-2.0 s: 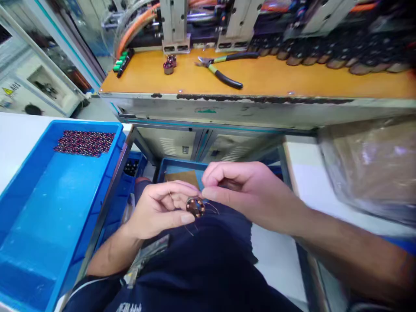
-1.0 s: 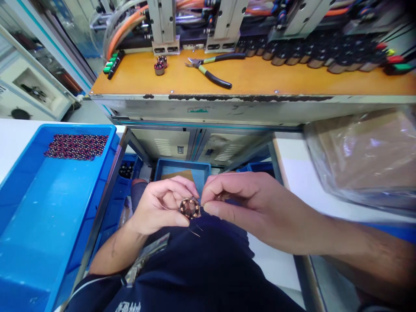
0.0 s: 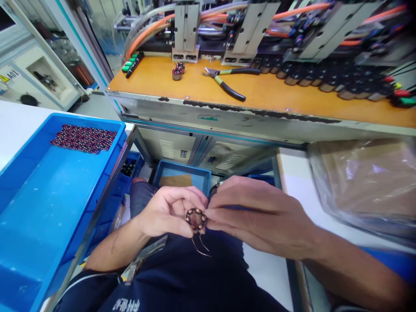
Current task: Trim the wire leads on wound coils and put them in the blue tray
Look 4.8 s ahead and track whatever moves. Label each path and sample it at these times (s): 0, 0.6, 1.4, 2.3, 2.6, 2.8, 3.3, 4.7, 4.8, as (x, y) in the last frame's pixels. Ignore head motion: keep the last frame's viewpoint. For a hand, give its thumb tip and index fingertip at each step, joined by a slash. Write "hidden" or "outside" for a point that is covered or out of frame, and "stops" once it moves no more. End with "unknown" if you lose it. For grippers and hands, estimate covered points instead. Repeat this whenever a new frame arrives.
copper-wound coil: (196, 220) (201, 208) (204, 215) (197, 197) (203, 210) (202, 198) (213, 207) (198, 188) (200, 190)
left hand: (195, 241)/(201, 211) (200, 236)/(203, 193) (202, 216)/(208, 211) (192, 217)/(190, 197) (183, 210)/(194, 194) (203, 208)/(203, 195) (199, 195)/(209, 199) (202, 208)/(195, 186) (203, 210)/(197, 187)
right hand: (209, 225)/(207, 224) (215, 210)/(213, 216) (219, 216)/(216, 218) (216, 199)/(212, 204) (216, 209)/(215, 212) (219, 202)/(216, 206) (226, 202)/(224, 206) (200, 200)/(200, 197) (202, 201)/(193, 194)

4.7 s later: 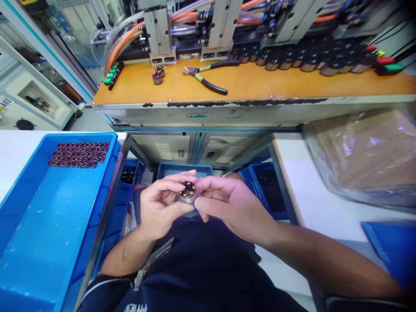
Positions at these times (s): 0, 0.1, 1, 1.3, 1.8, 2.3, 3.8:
copper-wound coil: (188, 192) (190, 193) (195, 196) (196, 196) (190, 200) (165, 187) (172, 184)
green and black wire cutters: (207, 75) (207, 75) (207, 75) (207, 75) (207, 75) (207, 75) (209, 211)
left hand: (195, 211)/(183, 191) (195, 213)/(185, 191) (198, 207)/(203, 184) (199, 209)/(200, 191) (191, 208)/(199, 198) (166, 199)/(167, 191) (175, 196)/(176, 187)
right hand: (191, 203)/(192, 200) (192, 205)/(185, 198) (205, 211)/(203, 205) (210, 202)/(205, 206) (215, 206)/(204, 206) (192, 88)/(192, 63) (219, 239)/(200, 200)

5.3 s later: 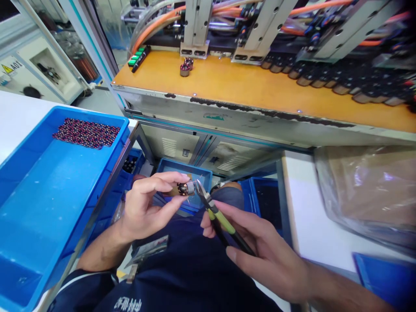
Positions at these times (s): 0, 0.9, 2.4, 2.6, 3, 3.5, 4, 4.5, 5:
copper-wound coil: (186, 188) (176, 187) (95, 155) (90, 152) hidden hidden hidden hidden hidden
red-wound coil: (188, 64) (188, 64) (188, 64) (188, 64) (188, 64) (152, 64) (190, 171) (205, 183) (209, 192)
green and black wire cutters: (217, 214) (217, 200) (231, 73) stops
left hand: (182, 202)/(171, 190) (174, 200)/(165, 181) (103, 152)/(99, 147) (100, 145)/(93, 140) (171, 84)/(162, 58) (168, 66)/(145, 41) (197, 180)/(179, 131) (205, 197)/(192, 148) (205, 207)/(202, 161)
right hand: (228, 246)/(214, 201) (223, 221)/(208, 189) unknown

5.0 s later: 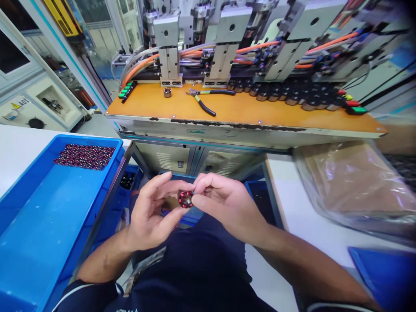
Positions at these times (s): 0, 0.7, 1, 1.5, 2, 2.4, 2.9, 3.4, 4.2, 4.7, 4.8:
red-wound coil: (186, 198) (185, 205) (188, 210) (191, 218) (187, 212) (182, 213) (178, 218) (182, 223) (187, 205) (190, 215) (192, 217)
left hand: (186, 212)/(169, 173) (187, 219)/(188, 194) (189, 223)/(191, 201) (189, 233)/(196, 208) (186, 228)/(190, 204) (183, 233)/(185, 201) (181, 242)/(185, 211) (180, 242)/(188, 216) (185, 219)/(186, 200) (179, 224)/(185, 206) (187, 221)/(191, 211)
right hand: (192, 200)/(199, 202) (193, 204)/(208, 213) (197, 208)/(212, 214) (184, 204)/(196, 209) (194, 206)/(200, 220) (192, 210)/(196, 223) (202, 224)/(200, 224) (193, 222)/(192, 225) (199, 207)/(196, 212) (201, 215)/(199, 218) (201, 215)/(198, 218)

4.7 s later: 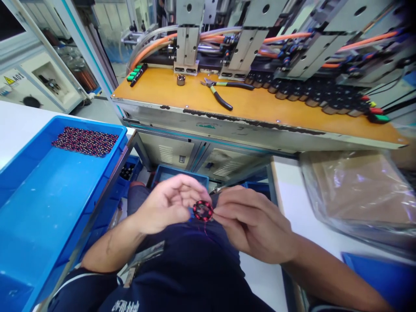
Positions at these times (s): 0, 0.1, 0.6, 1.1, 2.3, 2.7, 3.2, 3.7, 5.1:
red-wound coil: (203, 211) (203, 213) (203, 210) (199, 201) (204, 183) (206, 191) (198, 189) (212, 182) (195, 199)
left hand: (194, 220)/(197, 201) (202, 217)/(203, 207) (185, 229)/(185, 200) (189, 234)/(178, 203) (203, 202)/(195, 185) (208, 213)/(197, 192) (200, 206)/(190, 190) (180, 174)/(178, 161) (197, 206)/(210, 193)
right hand: (217, 212)/(216, 216) (217, 212)/(215, 215) (215, 210)/(213, 217) (218, 200)/(214, 205) (221, 186)/(218, 193) (222, 186)/(223, 196) (202, 199)/(208, 206) (212, 184)/(215, 179) (218, 197)/(214, 200)

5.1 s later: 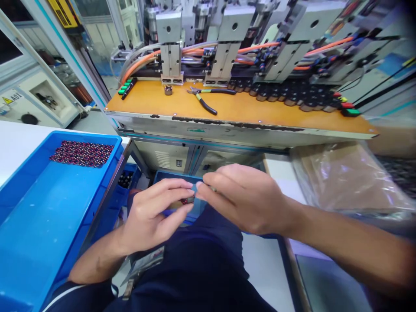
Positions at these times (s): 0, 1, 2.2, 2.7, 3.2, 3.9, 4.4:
red-wound coil: (185, 200) (158, 183) (171, 184) (172, 185) (170, 190) (169, 193) (169, 195)
green and black wire cutters: (204, 97) (209, 110) (201, 211) (202, 213) (206, 214) (200, 216) (201, 218)
left hand: (188, 207)/(198, 194) (159, 194)/(160, 185) (171, 195)/(175, 186) (172, 195)/(175, 187) (172, 203)/(150, 194) (169, 205)/(151, 197) (169, 206)/(153, 198)
right hand: (205, 197)/(203, 200) (204, 124)/(209, 114) (206, 234)/(190, 197) (206, 233)/(190, 199) (218, 241)/(199, 203) (212, 244)/(191, 203) (209, 244)/(187, 206)

